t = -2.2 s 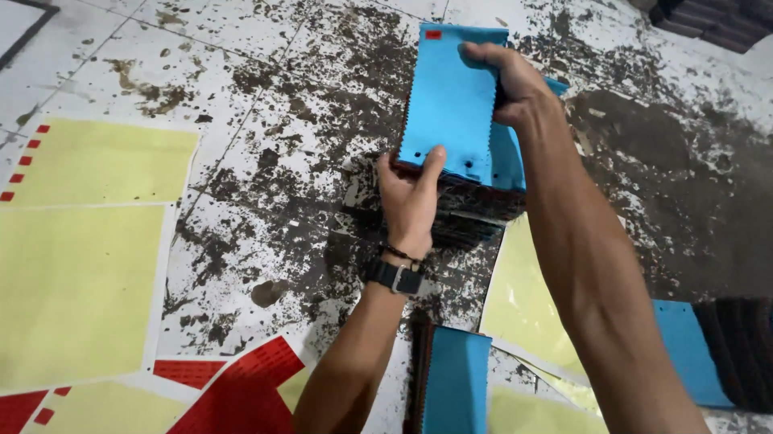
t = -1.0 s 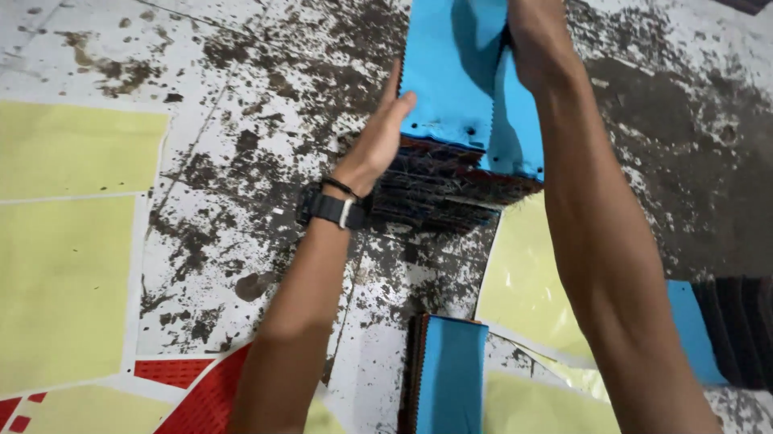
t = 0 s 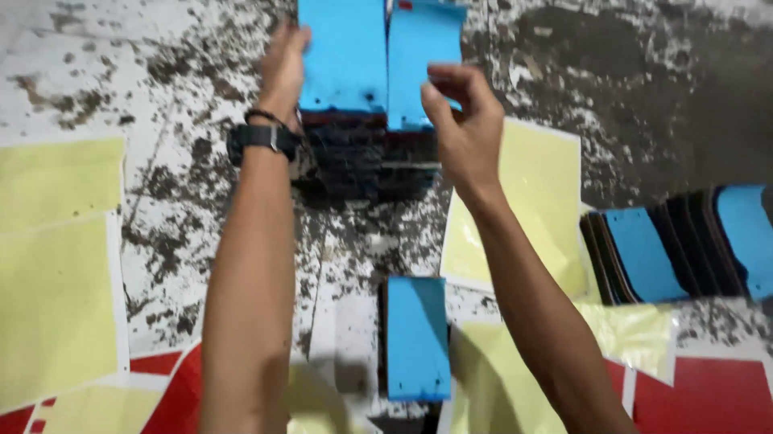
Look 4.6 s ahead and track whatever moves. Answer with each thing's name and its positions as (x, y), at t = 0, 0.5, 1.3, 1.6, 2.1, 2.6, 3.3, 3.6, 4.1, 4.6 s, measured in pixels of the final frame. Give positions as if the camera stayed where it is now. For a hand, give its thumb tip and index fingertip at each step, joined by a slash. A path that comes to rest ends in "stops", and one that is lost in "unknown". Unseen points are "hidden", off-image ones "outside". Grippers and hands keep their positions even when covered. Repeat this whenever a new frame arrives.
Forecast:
yellow backing sheet with a band of red stickers: (507, 383) (507, 383) (516, 423) (515, 417) outside outside outside stops
left hand: (303, 35)/(285, 15) (440, 285)/(446, 290) outside outside outside outside outside outside outside outside
right hand: (425, 93)/(431, 72) (546, 397)/(555, 376) outside outside outside outside outside outside outside outside

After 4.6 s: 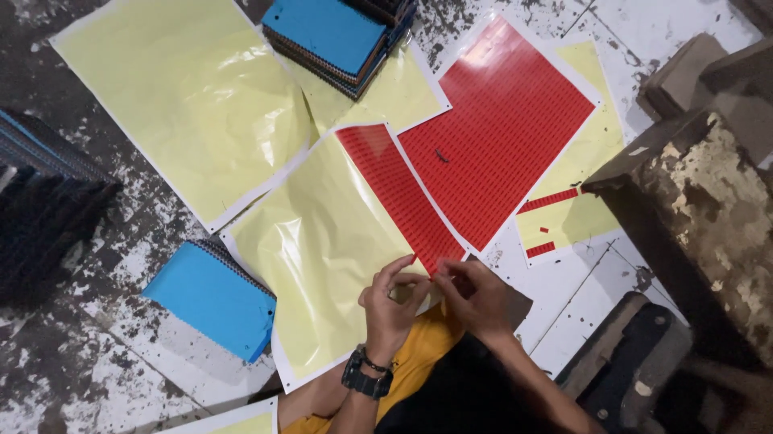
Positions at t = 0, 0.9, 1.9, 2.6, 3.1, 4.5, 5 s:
small red sticker: (413, 258) (403, 250) (396, 249) (394, 246) (366, 244) (363, 251) (369, 254)
small red sticker: hidden (405, 256) (407, 260) (400, 255) (384, 242) (382, 250) (384, 254)
left hand: (430, 284)/(415, 259) (423, 291)/(399, 252) (425, 282)/(403, 256) (417, 277)/(399, 251) (358, 277)/(364, 240) (351, 280)/(361, 247) (357, 281)/(368, 251)
right hand: (433, 280)/(442, 267) (434, 280)/(439, 267) (431, 276)/(440, 268) (434, 271)/(441, 265) (384, 317)/(396, 286) (421, 267)/(430, 257) (421, 265)/(434, 254)

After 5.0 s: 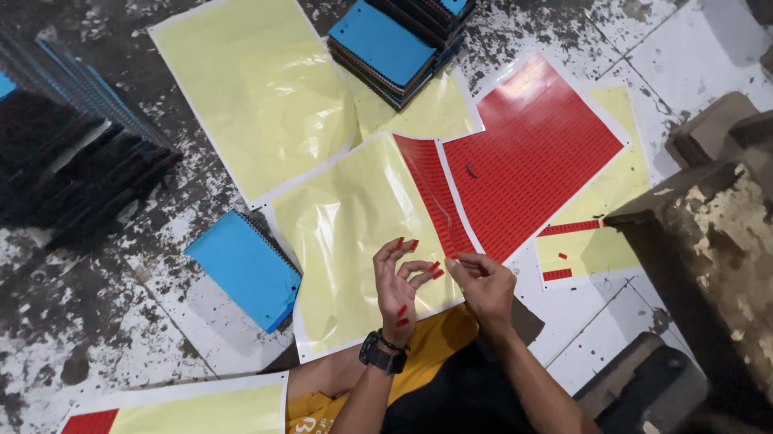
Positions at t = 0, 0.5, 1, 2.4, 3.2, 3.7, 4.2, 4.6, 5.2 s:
blue fabric swatch book: (245, 270) (245, 270) (245, 270) (245, 270) (240, 267) (234, 268) (216, 280) (216, 280) (234, 268)
small red sticker: (400, 242) (341, 239) hidden hidden hidden hidden hidden hidden hidden
small red sticker: (413, 245) (361, 239) hidden hidden hidden hidden hidden hidden hidden
small red sticker: (434, 266) (386, 246) hidden hidden hidden hidden hidden hidden hidden
small red sticker: (437, 274) (392, 258) (239, 306) (182, 248) hidden hidden hidden hidden hidden
left hand: (386, 265)/(398, 241) (328, 269)/(340, 236) (204, 313)/(242, 308) (183, 284)/(183, 272) (176, 268)/(179, 250) (163, 285)/(146, 264) (165, 278)/(153, 252) (142, 290)/(122, 260) (169, 264)/(175, 253)
right hand: (445, 263)/(458, 256) (386, 332)/(392, 327) (259, 301)/(251, 299) (190, 245)/(193, 246) (203, 235)/(186, 226) (194, 235)/(197, 235) (185, 257)/(183, 253) (189, 239)/(192, 240) (204, 232)/(179, 221)

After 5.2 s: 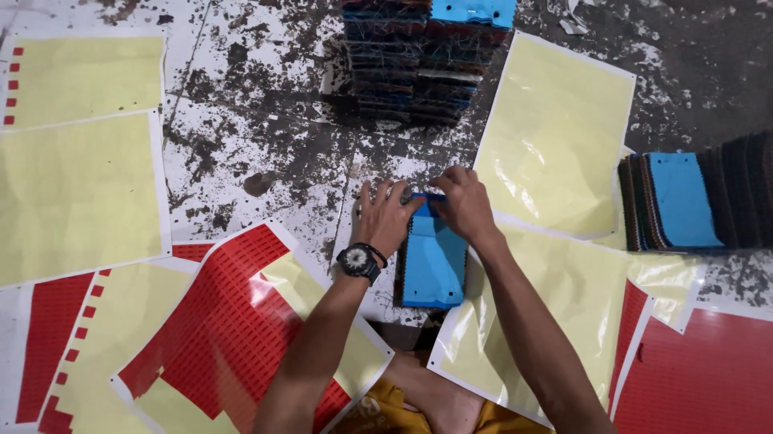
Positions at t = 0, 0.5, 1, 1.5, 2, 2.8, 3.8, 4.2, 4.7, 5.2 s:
left hand: (407, 204)/(416, 202) (388, 204)/(403, 188) (404, 207)/(415, 188) (400, 202)/(407, 203) (405, 201)/(418, 201) (402, 196)/(407, 181) (402, 202)/(417, 198) (404, 209)/(416, 198) (398, 202)/(407, 191) (418, 198)/(422, 192)
right hand: (437, 206)/(433, 184) (436, 217)/(441, 217) (431, 217)/(429, 214) (428, 199)/(428, 202) (434, 200)/(430, 187) (427, 218)/(424, 214) (426, 205)/(428, 200) (437, 195)/(440, 199) (434, 197)/(441, 203) (423, 229)/(420, 226)

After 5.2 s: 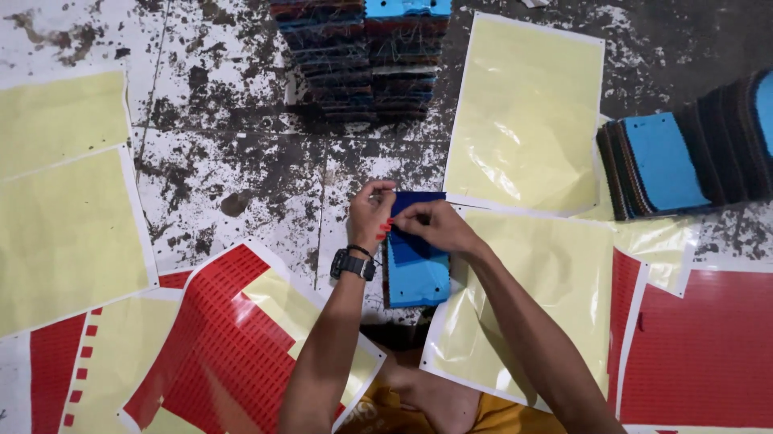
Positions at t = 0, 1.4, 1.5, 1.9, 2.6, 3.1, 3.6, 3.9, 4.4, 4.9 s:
left hand: (393, 196)/(396, 189) (379, 202)/(391, 195) (377, 198)/(391, 191) (387, 191)/(392, 183) (380, 199)/(379, 188) (394, 201)/(384, 188) (377, 188)/(377, 184) (382, 185)/(391, 183) (379, 195)/(383, 186) (393, 204)/(384, 189)
right hand: (399, 226)/(397, 224) (410, 186)/(415, 192) (412, 187)/(420, 193) (404, 230)/(400, 227) (407, 197)/(406, 198) (415, 205)/(412, 186) (421, 232)/(421, 217) (400, 238)/(398, 235) (413, 206)/(412, 207) (408, 203)/(412, 202)

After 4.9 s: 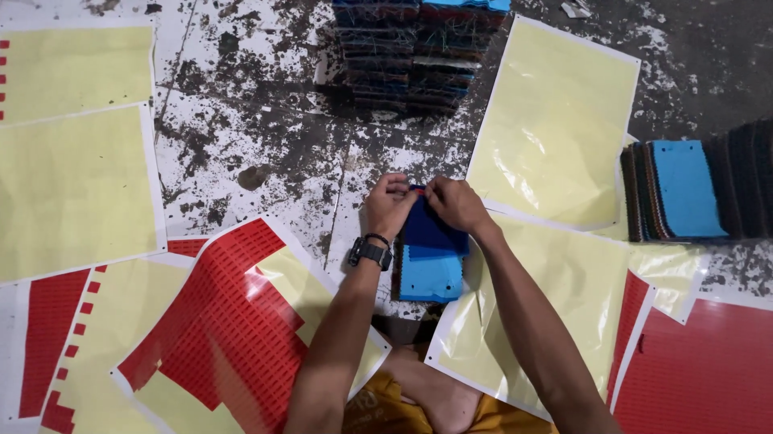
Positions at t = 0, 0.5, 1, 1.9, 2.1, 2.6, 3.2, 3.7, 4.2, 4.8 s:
blue fabric swatch book: (431, 245) (428, 248) (427, 249) (431, 248) (427, 251) (398, 226) stops
small red sticker: hidden hidden hidden hidden hidden hidden hidden (574, 378) (582, 388) (596, 362)
left hand: (413, 197)/(405, 180) (413, 198)/(399, 184) (417, 201)/(424, 205) (420, 196)/(419, 214) (418, 203)/(419, 214) (491, 267)/(509, 258) (572, 382)/(590, 354) (570, 384)/(596, 372) (592, 390)/(590, 387) (593, 392)/(592, 362)
right hand: (427, 197)/(430, 196) (431, 196)/(432, 196) (436, 259)/(433, 243) (430, 290)/(420, 274) (419, 311)/(413, 285) (553, 331)/(574, 306) (590, 395)/(593, 383) (572, 381)/(574, 388) (573, 391)/(582, 386) (569, 392)/(578, 387)

